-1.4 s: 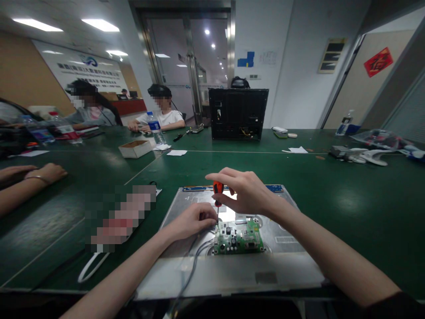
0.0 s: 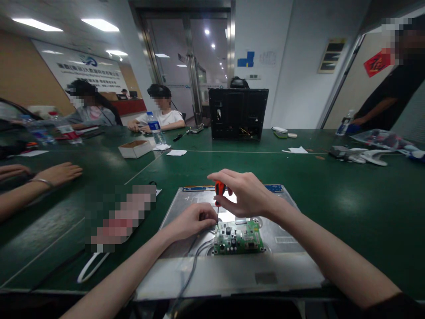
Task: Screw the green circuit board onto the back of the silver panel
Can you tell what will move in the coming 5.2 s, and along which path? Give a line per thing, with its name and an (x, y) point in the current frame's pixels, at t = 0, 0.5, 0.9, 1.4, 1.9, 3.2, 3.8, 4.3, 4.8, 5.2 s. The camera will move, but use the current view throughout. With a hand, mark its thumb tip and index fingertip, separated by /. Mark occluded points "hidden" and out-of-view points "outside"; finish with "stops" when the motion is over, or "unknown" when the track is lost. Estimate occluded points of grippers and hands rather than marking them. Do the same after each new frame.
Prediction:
right hand: (218, 197)/(208, 180) (213, 200)/(211, 187) (220, 195)/(209, 183) (220, 197)/(207, 178) (214, 200)/(213, 188) (222, 196)/(207, 179) (220, 195)/(207, 180) (216, 198)/(208, 180) (211, 200)/(212, 188) (216, 196)/(212, 185)

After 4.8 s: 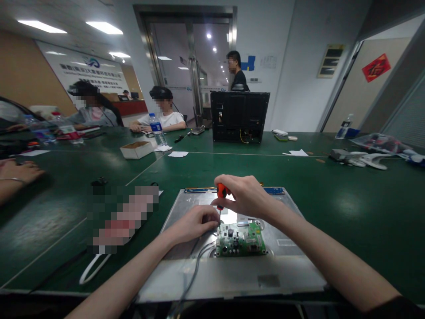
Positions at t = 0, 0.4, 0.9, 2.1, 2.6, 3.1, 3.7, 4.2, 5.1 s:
right hand: (214, 202)/(215, 190) (219, 198)/(214, 186) (218, 201)/(213, 186) (211, 200)/(222, 193) (220, 196)/(217, 191) (216, 196)/(218, 191) (214, 198)/(225, 195) (212, 196)/(218, 189) (223, 195)/(221, 188)

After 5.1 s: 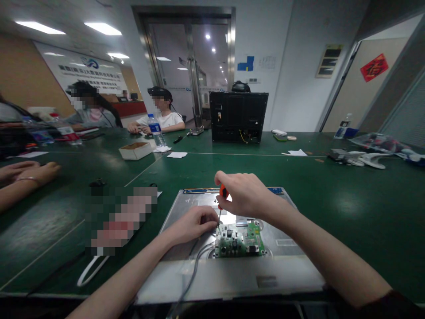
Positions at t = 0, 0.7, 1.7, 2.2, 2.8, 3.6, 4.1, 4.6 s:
right hand: (222, 195)/(220, 188) (215, 199)/(216, 191) (219, 198)/(216, 191) (217, 198)/(216, 191) (211, 198)/(214, 189) stops

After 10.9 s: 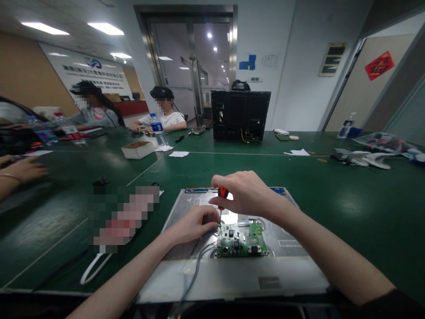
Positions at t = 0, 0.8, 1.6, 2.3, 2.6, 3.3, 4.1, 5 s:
right hand: (215, 199)/(217, 193) (215, 197)/(217, 191) (213, 199)/(215, 189) (213, 198)/(216, 191) (219, 199)/(217, 190) (223, 196)/(215, 187) stops

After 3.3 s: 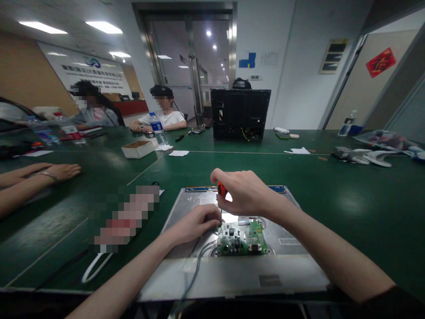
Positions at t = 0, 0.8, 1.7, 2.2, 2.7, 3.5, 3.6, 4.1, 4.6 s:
right hand: (223, 195)/(216, 186) (222, 195)/(215, 186) (224, 196)/(216, 188) (216, 197)/(217, 186) (222, 194)/(216, 187) (220, 196)/(216, 189) (219, 199)/(216, 190) (215, 197)/(215, 189) (221, 194)/(214, 188)

